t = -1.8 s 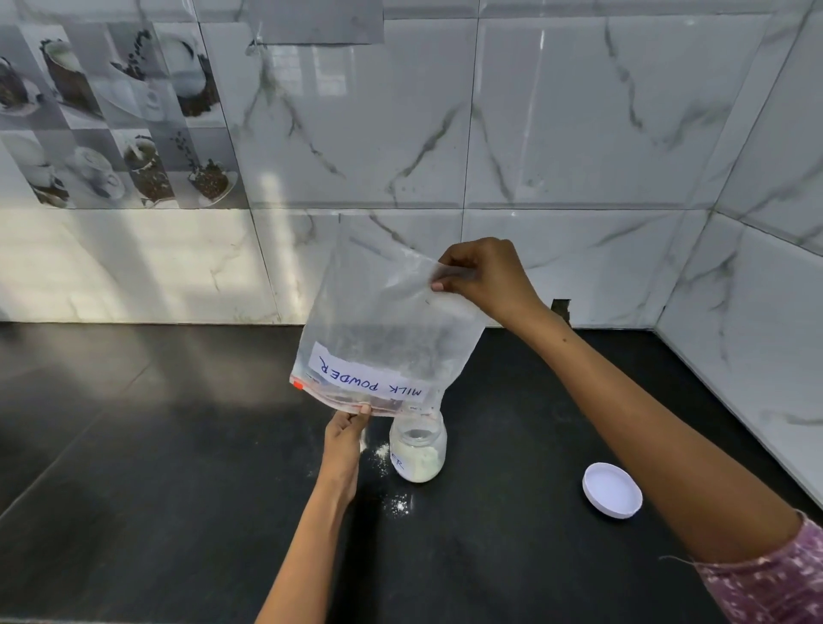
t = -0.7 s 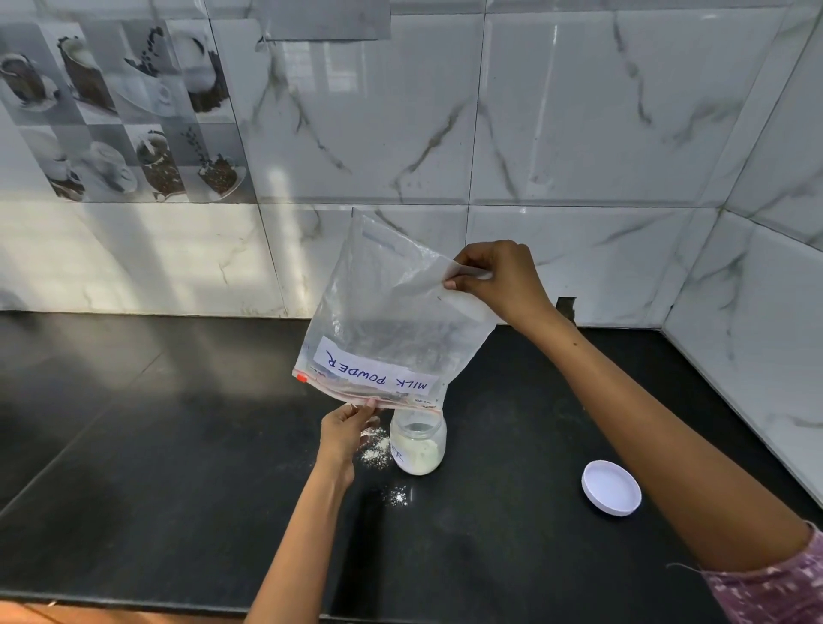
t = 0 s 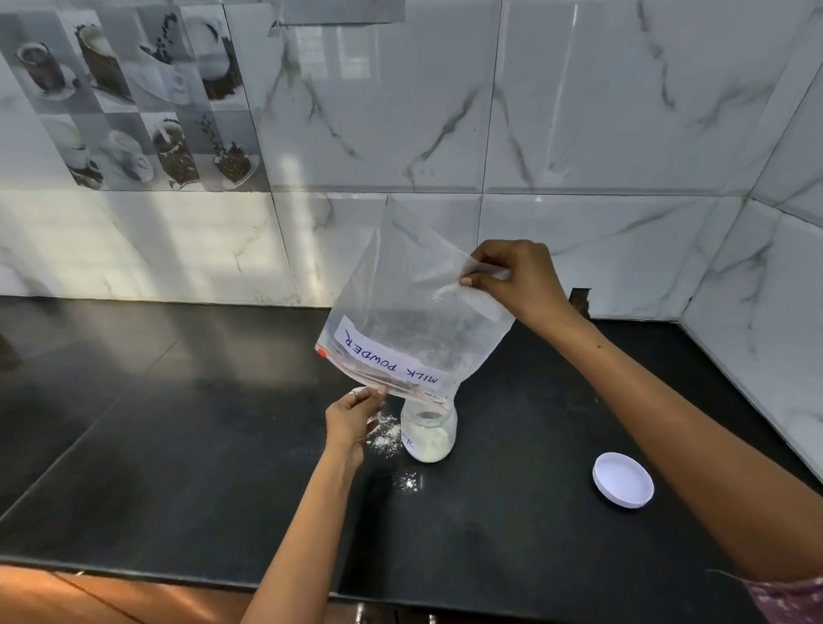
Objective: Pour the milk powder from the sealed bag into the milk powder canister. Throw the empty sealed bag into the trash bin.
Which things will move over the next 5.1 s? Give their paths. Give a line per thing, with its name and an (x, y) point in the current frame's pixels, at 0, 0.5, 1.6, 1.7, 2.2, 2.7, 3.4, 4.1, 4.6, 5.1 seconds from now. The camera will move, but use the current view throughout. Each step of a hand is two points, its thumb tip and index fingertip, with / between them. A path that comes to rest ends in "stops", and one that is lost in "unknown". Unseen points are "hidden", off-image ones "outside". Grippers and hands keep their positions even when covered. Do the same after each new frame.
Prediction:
clear zip bag labelled milk powder: (411, 313) (410, 311) (417, 311) (417, 312) (413, 314) (445, 294) (509, 403) (521, 398) stops
left hand: (388, 389)/(382, 393) (392, 417)/(387, 396) (375, 381)/(380, 379) (377, 384)/(376, 381) (377, 385)/(375, 386) (379, 362)/(381, 363) (351, 399)/(392, 416) (402, 418)/(409, 389) (411, 412)/(432, 388) (423, 372)/(407, 352)
right hand: (462, 280)/(468, 277) (449, 280)/(456, 275) (459, 286)/(463, 283) (456, 289)/(459, 285) (466, 287)/(471, 284) (521, 273)/(526, 272) (518, 426)/(518, 407) (456, 397)/(440, 377) (435, 400)/(417, 372) (439, 389)/(436, 361)

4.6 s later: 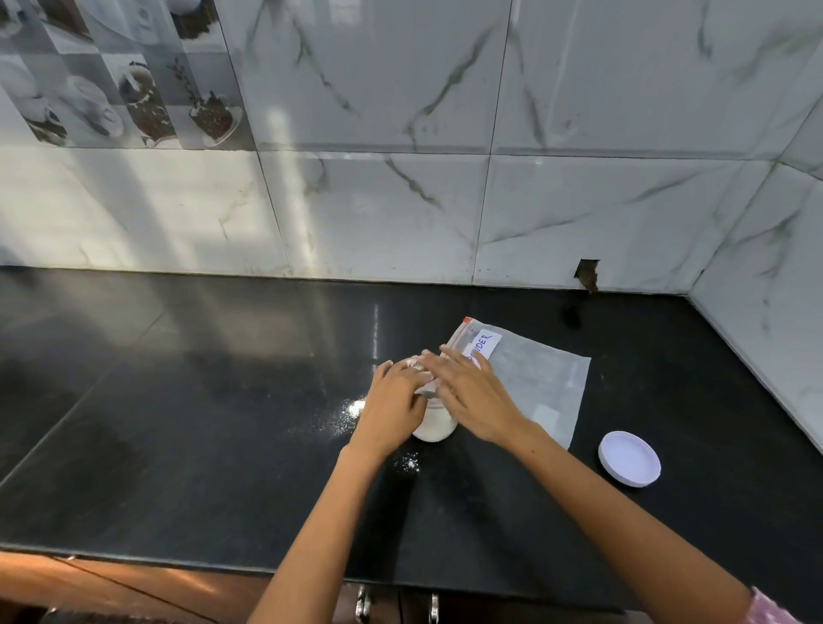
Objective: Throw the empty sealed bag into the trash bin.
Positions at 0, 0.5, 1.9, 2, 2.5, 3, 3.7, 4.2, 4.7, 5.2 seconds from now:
clear zip bag labelled milk powder: (530, 380) (530, 380) (521, 365) (520, 357) (552, 373) (557, 543) outside outside outside outside
clear milk powder jar: (433, 412) (433, 412) (435, 399) (442, 398) (466, 392) stops
left hand: (414, 393)/(437, 368) (429, 354)/(410, 330) (454, 408)/(426, 373) (462, 407)/(431, 373) (481, 397)/(450, 371) (478, 455)/(487, 444) outside outside outside outside
right hand: (440, 381)/(420, 351) (445, 370)/(441, 339) (501, 381)/(501, 391) (516, 363)/(514, 370) (574, 334)/(560, 331) (573, 396)/(565, 388) outside outside outside outside

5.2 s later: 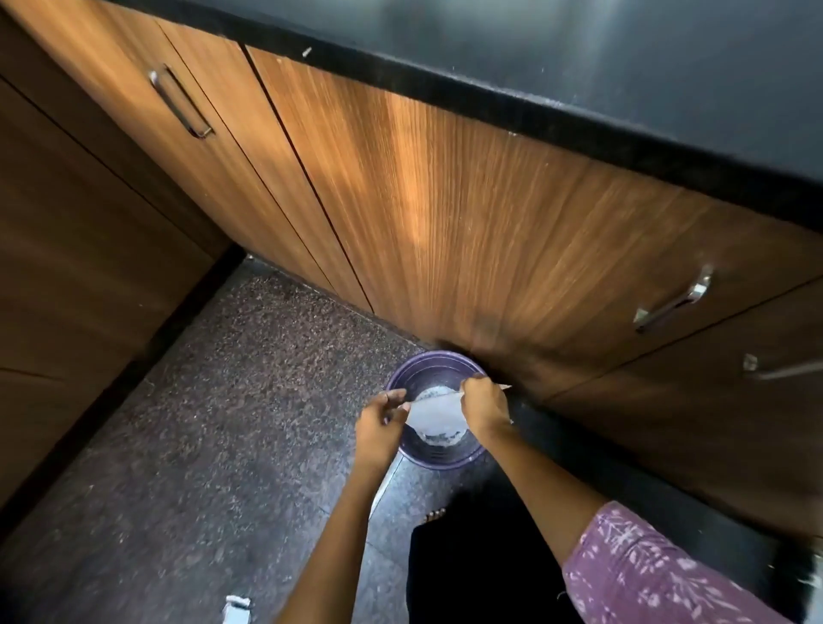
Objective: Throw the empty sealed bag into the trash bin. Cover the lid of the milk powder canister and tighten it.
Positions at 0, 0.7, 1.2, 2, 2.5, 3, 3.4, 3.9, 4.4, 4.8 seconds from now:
clear zip bag labelled milk powder: (440, 413) (512, 409) hidden hidden hidden hidden hidden hidden hidden hidden
left hand: (403, 410)/(404, 400) (537, 263)/(551, 226) outside outside unknown
right hand: (476, 389)/(469, 388) (598, 260)/(567, 259) outside unknown

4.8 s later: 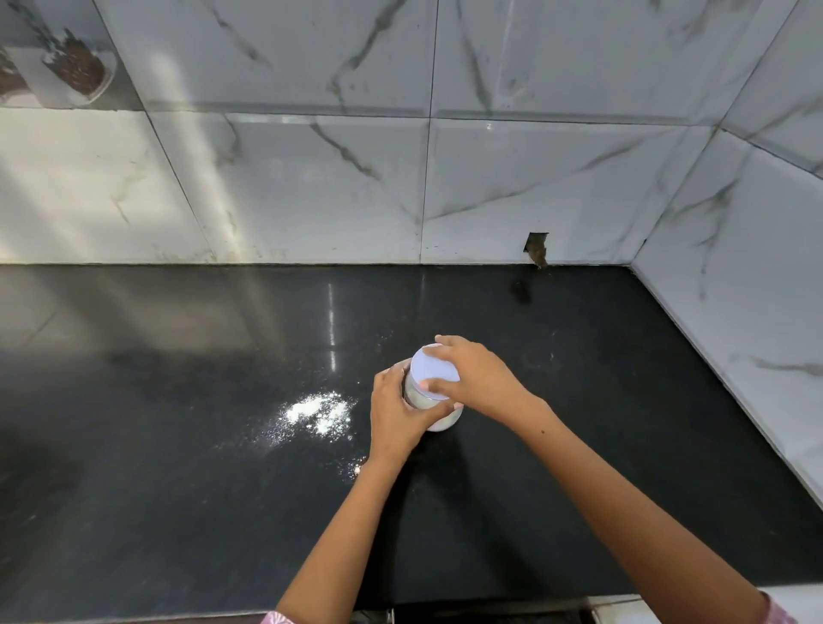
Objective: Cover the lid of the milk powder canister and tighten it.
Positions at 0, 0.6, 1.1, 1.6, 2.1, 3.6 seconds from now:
clear milk powder jar: (436, 400) (435, 393) (434, 401) (434, 400) (434, 400) (451, 372)
round white jar lid: (435, 368) (439, 351) (433, 370) (432, 373) (437, 372) (454, 344)
left hand: (460, 404)/(426, 360) (461, 404)/(426, 362) (460, 406)/(427, 363) (461, 404)/(419, 364) (461, 404)/(422, 363) (475, 378)/(439, 345)
right hand: (425, 382)/(423, 347) (420, 370)/(426, 326) (398, 374)/(439, 352) (442, 399)/(411, 363) (413, 364)/(434, 359) (440, 360)/(453, 327)

